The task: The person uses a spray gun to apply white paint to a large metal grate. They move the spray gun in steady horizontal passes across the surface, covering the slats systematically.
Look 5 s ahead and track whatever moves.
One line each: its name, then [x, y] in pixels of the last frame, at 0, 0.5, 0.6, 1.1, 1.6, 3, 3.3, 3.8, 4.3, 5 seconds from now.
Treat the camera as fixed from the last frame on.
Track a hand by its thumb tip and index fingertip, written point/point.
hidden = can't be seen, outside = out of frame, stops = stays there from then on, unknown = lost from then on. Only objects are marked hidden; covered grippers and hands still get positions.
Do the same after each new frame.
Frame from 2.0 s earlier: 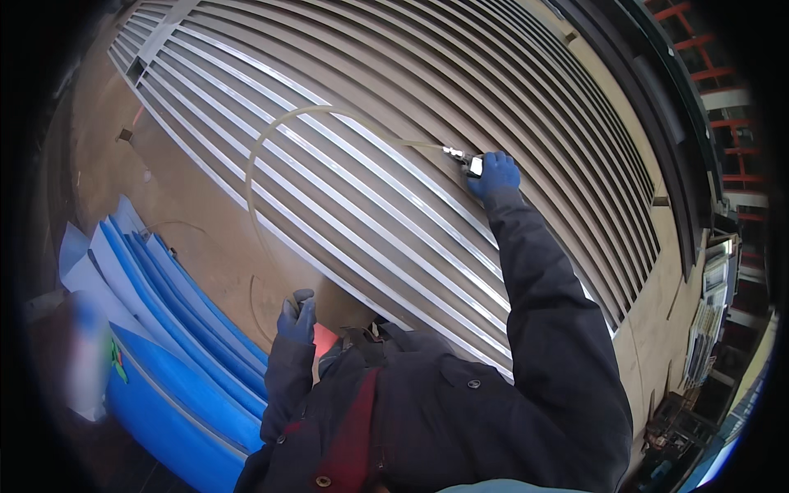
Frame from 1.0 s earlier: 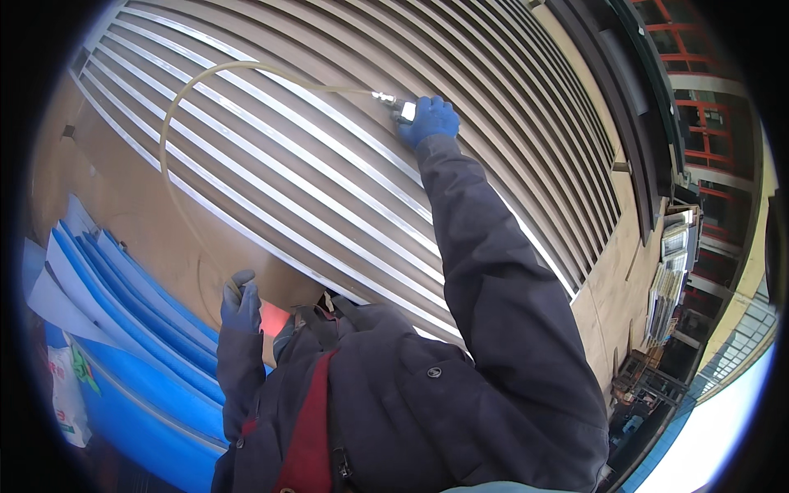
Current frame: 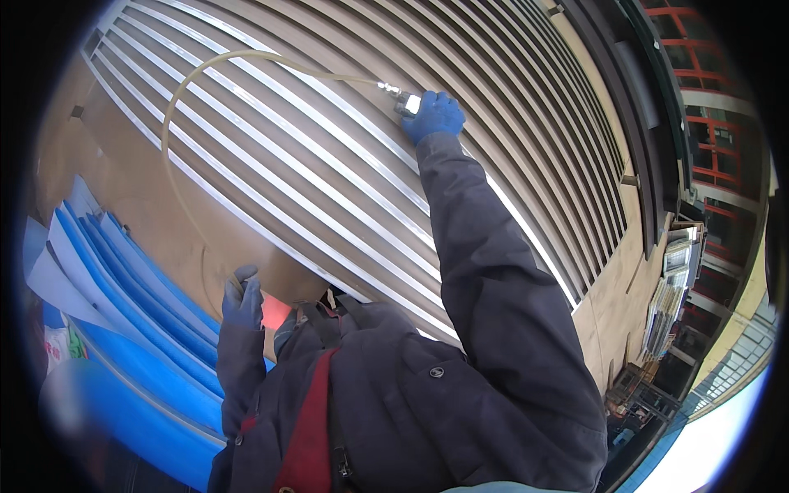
handheld pneumatic tool: [411, 105] [483, 188] [482, 186] [374, 103] [483, 194] [411, 117] [401, 109] [457, 156] [415, 111] [389, 91]
yellowish air hose: [191, 75] [280, 99] [274, 104] [163, 93] [287, 99] [212, 70] [204, 67] [266, 64] [210, 63] [192, 64]
left hand: [253, 279]/[253, 268] [277, 274]/[277, 265] [279, 278]/[279, 269] [239, 292]/[238, 285] [282, 286]/[279, 277] [256, 297]/[253, 290] [249, 292]/[247, 285] [274, 278]/[271, 269] [251, 282]/[249, 274] [244, 283]/[242, 275]
right hand: [400, 115]/[428, 104] [469, 184]/[489, 182] [468, 183]/[488, 181] [373, 113]/[395, 98] [469, 192]/[490, 189] [408, 129]/[428, 115] [401, 122]/[419, 105] [447, 163]/[471, 156] [404, 121]/[431, 112] [389, 103]/[412, 91]

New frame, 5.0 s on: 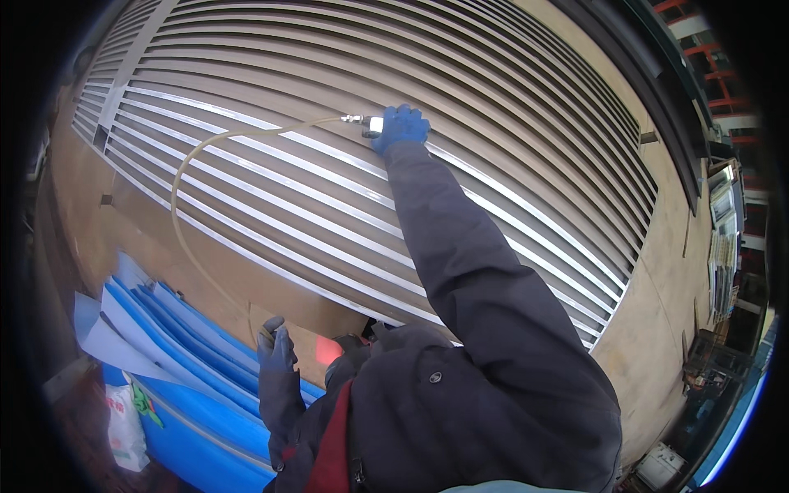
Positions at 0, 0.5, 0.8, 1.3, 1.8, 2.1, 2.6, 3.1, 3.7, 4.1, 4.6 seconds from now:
handheld pneumatic tool: [375, 126] [488, 176] [462, 162] [409, 139] [474, 167] [381, 123] [494, 185] [473, 150] [471, 153] [473, 170] [413, 121]
yellowish air hose: [194, 153] [284, 140] [253, 145] [212, 147] [266, 137] [188, 157] [278, 171] [248, 175] [244, 170] [250, 184] [204, 187]
left hand: [283, 326]/[281, 319] [310, 315]/[310, 308] [307, 319]/[307, 311] [287, 323]/[287, 318] [314, 313]/[314, 305] [290, 321]/[289, 314] [314, 317]/[313, 310] [306, 322]/[305, 316] [308, 316]/[307, 310] [306, 317]/[306, 311] [295, 319]/[294, 313]
right hand: [379, 137]/[396, 119] [471, 180]/[497, 172] [452, 172]/[476, 159] [403, 151]/[427, 135] [463, 175]/[488, 164] [381, 137]/[402, 116] [480, 188]/[503, 179] [463, 164]/[483, 146] [467, 168]/[482, 146] [468, 183]/[478, 160] [410, 136]/[423, 110]

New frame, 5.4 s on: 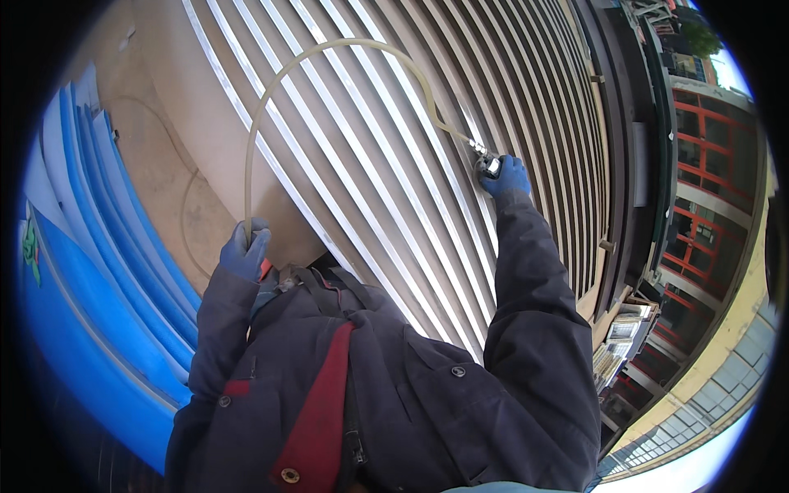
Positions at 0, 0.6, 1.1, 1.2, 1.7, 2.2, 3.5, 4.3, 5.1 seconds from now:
handheld pneumatic tool: [491, 165] [490, 210] [474, 191] [464, 172] [467, 194] [465, 172] [279, 295] [237, 251] [434, 180]
yellowish air hose: [282, 71] [341, 62] [313, 40] [302, 19] [291, 75] [254, 115] [175, 67] [194, 10] outside
left hand: [264, 231]/[264, 225] [283, 229]/[283, 221] [273, 228]/[273, 219] [271, 225]/[269, 216] [255, 265]/[251, 258] [255, 293]/[250, 285] [142, 256]/[144, 242] [107, 190]/[114, 176] [152, 137]/[167, 119]
right hand: [482, 176]/[501, 161] [479, 216]/[496, 207] [465, 197]/[483, 185] [457, 184]/[475, 170] [459, 200]/[479, 188] [458, 176]/[477, 165] [269, 306]/[290, 283] [223, 258]/[252, 243] [424, 193]/[449, 182]

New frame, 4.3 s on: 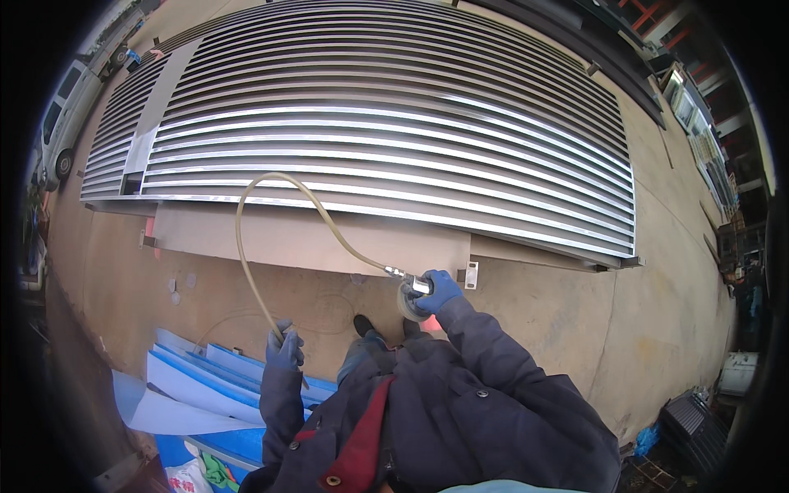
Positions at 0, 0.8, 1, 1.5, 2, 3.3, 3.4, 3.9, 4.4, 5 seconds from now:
handheld pneumatic tool: [419, 290] [472, 145] [477, 131] [478, 124] [459, 129] [471, 121] [434, 120] [486, 125] [500, 130] [409, 116]
yellowish air hose: [254, 182] [306, 97] [320, 92] [331, 74] [311, 77] [322, 76] [292, 68] [338, 78] [350, 89] [269, 76]
left hand: [290, 328]/[287, 322] [309, 254]/[306, 244] [322, 243]/[318, 234] [338, 200]/[335, 197] [323, 196]/[321, 193] [338, 193]/[335, 192] [324, 187]/[321, 186] [339, 193]/[337, 191] [342, 195]/[339, 193] [311, 188]/[308, 187]
right hand: [415, 300]/[423, 278] [476, 157]/[479, 137] [480, 141]/[483, 122] [480, 134]/[484, 113] [464, 138]/[469, 117] [470, 124]/[486, 117] [438, 127]/[449, 113] [476, 128]/[495, 123] [491, 132]/[509, 124] [416, 122]/[421, 105]

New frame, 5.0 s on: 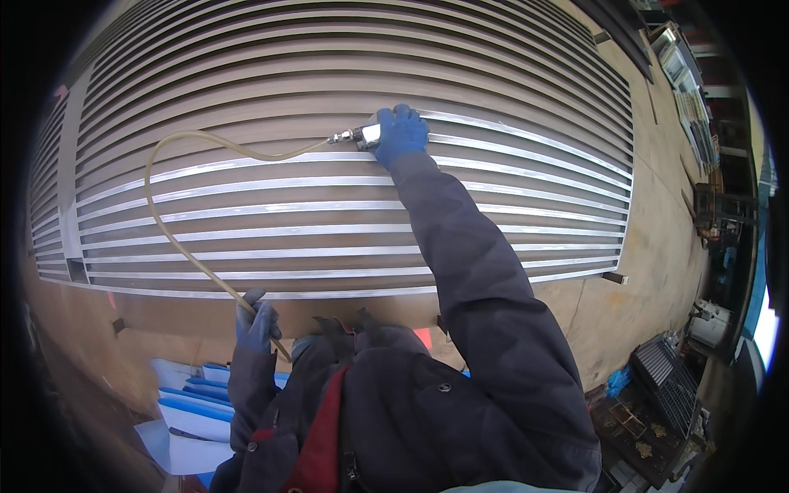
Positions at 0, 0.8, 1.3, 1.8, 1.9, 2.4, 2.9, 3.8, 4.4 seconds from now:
handheld pneumatic tool: [371, 136] [415, 132] [479, 139] [433, 121] [443, 115] [370, 118] [292, 122] [307, 106] [422, 105]
yellowish air hose: [158, 145] [200, 108] [265, 105] [192, 130] [202, 124] [154, 147] [110, 167] [116, 151] [211, 114]
left hand: [267, 302]/[262, 290] [279, 300]/[273, 287] [303, 312]/[296, 297] [260, 327]/[256, 315] [259, 324]/[255, 312] [230, 312]/[228, 300] [216, 311]/[213, 299] [208, 312]/[210, 288] [240, 303]/[244, 286]
right hand: [381, 144]/[387, 117] [414, 144]/[435, 123] [469, 145]/[493, 133] [423, 134]/[443, 109] [431, 129]/[453, 106] [364, 128]/[381, 102] [280, 139]/[315, 106] [294, 104]/[325, 100] [410, 92]/[433, 101]

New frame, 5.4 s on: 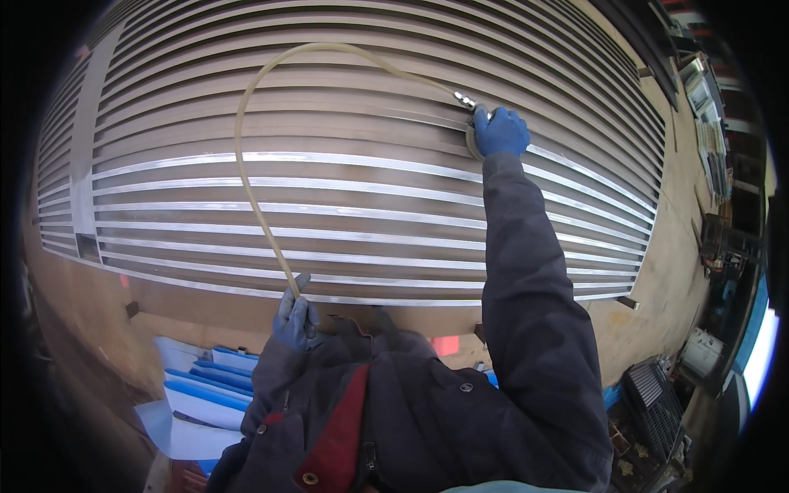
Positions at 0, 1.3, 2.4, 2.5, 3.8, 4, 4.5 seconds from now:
handheld pneumatic tool: [483, 124] [349, 109] [405, 103] [388, 101] [477, 118] [486, 120] [441, 112]
yellowish air hose: [258, 76] [157, 122] [174, 122] [160, 136] [246, 92] [257, 93] [207, 99]
left hand: [297, 298]/[303, 278] [252, 302]/[254, 281] [267, 298]/[274, 280] [262, 301]/[270, 283] [295, 296]/[301, 278] [298, 296]/[304, 279] [284, 296]/[289, 277]
right hand: [475, 107]/[493, 118] [346, 102]/[372, 98] [395, 95]/[419, 94] [379, 94]/[404, 91] [471, 104]/[489, 110] [481, 107]/[496, 116] [436, 103]/[457, 107]

